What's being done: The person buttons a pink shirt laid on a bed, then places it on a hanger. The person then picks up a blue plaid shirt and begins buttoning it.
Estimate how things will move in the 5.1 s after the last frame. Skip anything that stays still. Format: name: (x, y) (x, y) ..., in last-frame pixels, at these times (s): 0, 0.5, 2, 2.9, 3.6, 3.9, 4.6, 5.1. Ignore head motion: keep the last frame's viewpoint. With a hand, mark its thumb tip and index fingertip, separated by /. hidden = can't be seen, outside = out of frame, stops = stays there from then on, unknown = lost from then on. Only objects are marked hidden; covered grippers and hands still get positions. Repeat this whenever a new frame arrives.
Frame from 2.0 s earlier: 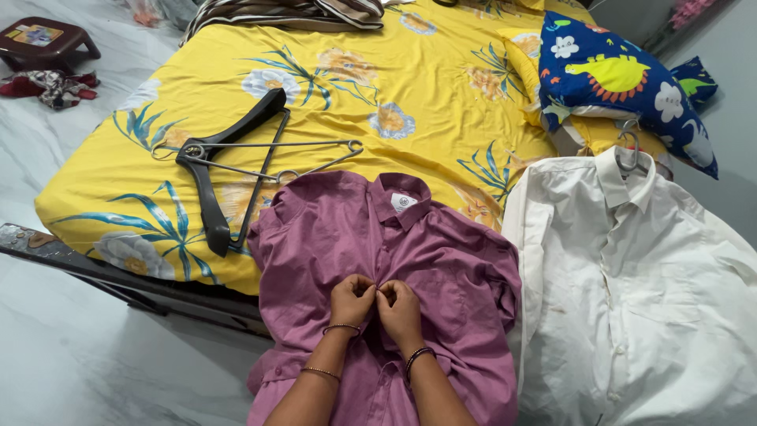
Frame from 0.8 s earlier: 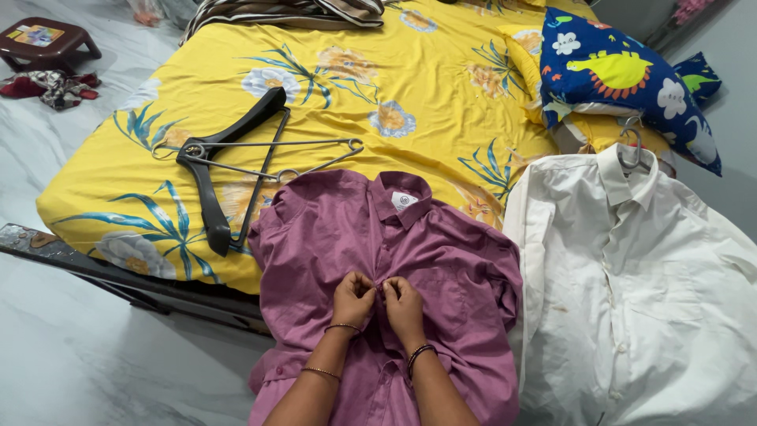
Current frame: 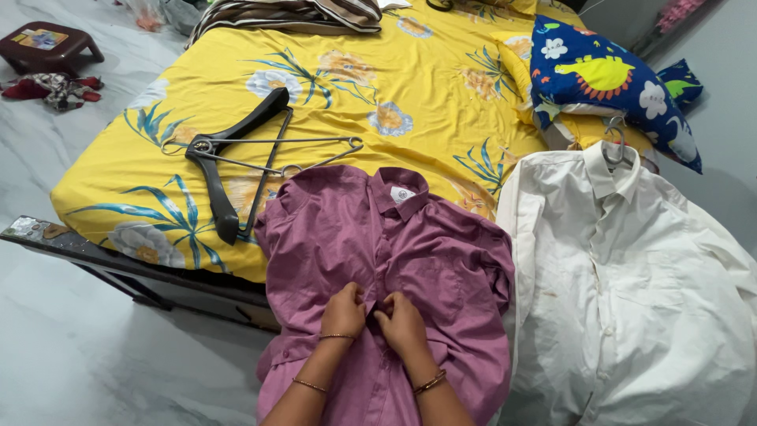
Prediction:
left hand: (362, 305)/(360, 293) (365, 318)/(356, 311) (369, 308)/(369, 309) stops
right hand: (377, 313)/(388, 303) (395, 319)/(394, 314) (378, 314)/(378, 309) (375, 311)/(373, 311) (372, 312)/(373, 313) (373, 310)/(374, 312) (378, 306)/(375, 311) (373, 318)/(377, 312)

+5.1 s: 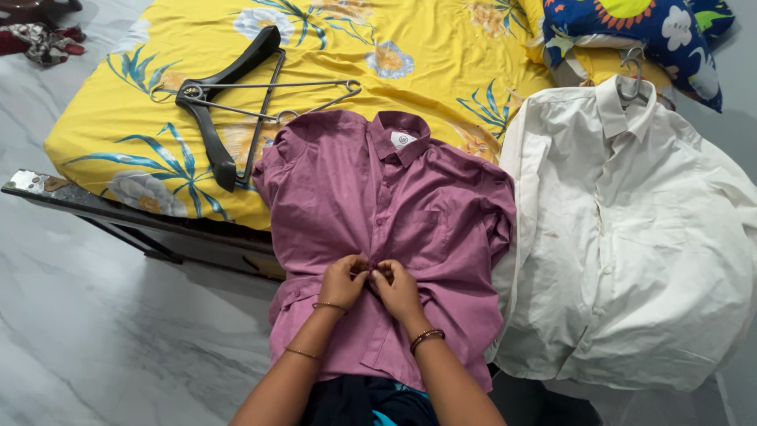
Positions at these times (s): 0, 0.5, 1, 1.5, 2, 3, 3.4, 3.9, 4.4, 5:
left hand: (365, 272)/(365, 262) (318, 286)/(320, 280) (326, 284)/(329, 282) (355, 337)/(356, 334) (363, 312)/(370, 303) (369, 300)/(371, 298) (369, 311)/(369, 303) (377, 314)/(377, 307) (378, 315)/(377, 303) (380, 309)/(380, 301)
right hand: (374, 271)/(378, 266) (405, 307)/(405, 296) (409, 302)/(409, 299) (405, 333)/(400, 316) (377, 346)/(368, 327) (381, 358)/(388, 357) (384, 328)/(394, 311) (401, 308)/(400, 304) (388, 316)/(389, 312) (388, 312)/(389, 310)

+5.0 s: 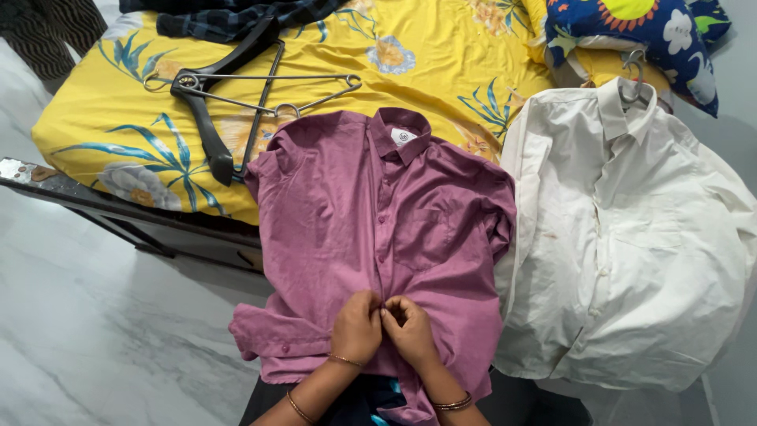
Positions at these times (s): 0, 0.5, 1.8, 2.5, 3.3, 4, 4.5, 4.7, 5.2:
left hand: (376, 308)/(375, 299) (379, 306)/(379, 301) (376, 303)/(375, 300) (376, 304)/(374, 300) (333, 326)/(332, 323) (349, 340)/(347, 330) (331, 346)/(331, 338) (321, 352)/(320, 351) (319, 361)/(315, 344)
right hand: (383, 311)/(384, 309) (389, 306)/(386, 303) (381, 305)/(384, 307) (386, 299)/(385, 303) (388, 354)/(397, 342) (390, 339)/(395, 333) (380, 350)/(388, 346) stops

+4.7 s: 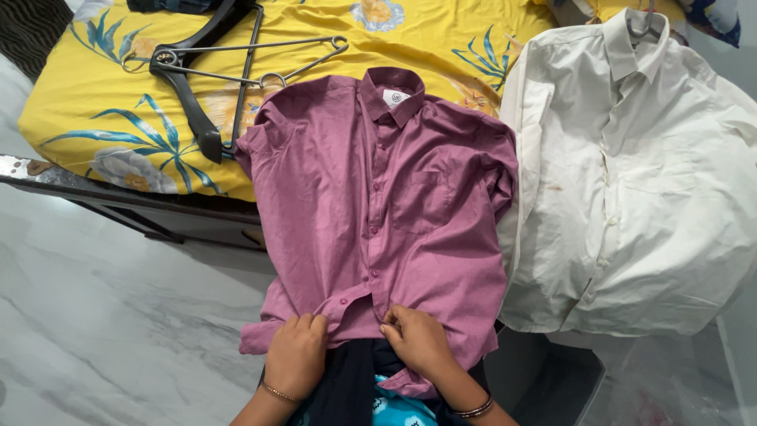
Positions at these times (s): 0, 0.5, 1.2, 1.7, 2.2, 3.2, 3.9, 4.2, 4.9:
left hand: (322, 333)/(321, 332) (321, 341)/(315, 325) (363, 369)/(359, 361) (362, 332)/(362, 326) (369, 329)/(367, 323) (371, 327)/(366, 317) (374, 324)/(367, 316) stops

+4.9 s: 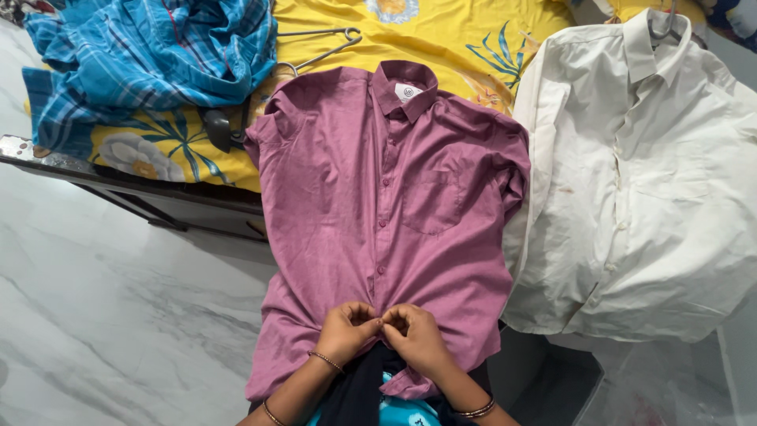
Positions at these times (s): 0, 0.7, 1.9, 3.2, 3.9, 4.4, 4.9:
left hand: (379, 320)/(377, 316) (376, 315)/(372, 312) (391, 252)/(387, 249) (384, 322)/(385, 318) (358, 326)/(367, 315) (367, 352)/(369, 347) (378, 347)/(378, 347)
right hand: (384, 326)/(383, 323) (387, 315)/(386, 317) (386, 309)/(396, 293) (382, 329)/(391, 329) (396, 351)/(416, 347) (392, 345)/(400, 337) (398, 341)/(398, 332)

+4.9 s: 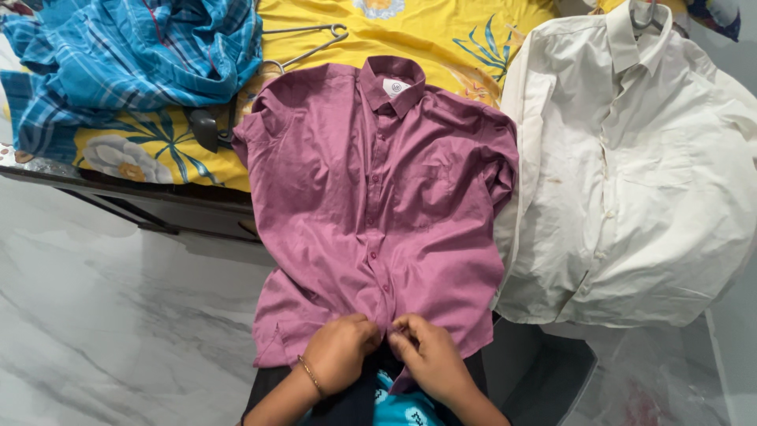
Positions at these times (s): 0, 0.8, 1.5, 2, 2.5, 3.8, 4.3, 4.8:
left hand: (373, 345)/(373, 345) (377, 366)/(379, 360) (380, 365)/(379, 353) (383, 338)/(378, 329) (381, 333)/(377, 324) (382, 333)/(382, 331) (379, 331)/(376, 331) (378, 331)/(374, 329)
right hand: (392, 338)/(392, 329) (390, 369)/(390, 365) (387, 364)/(388, 361) (393, 341)/(389, 333) (393, 337)/(391, 332) (388, 340)/(391, 337) stops

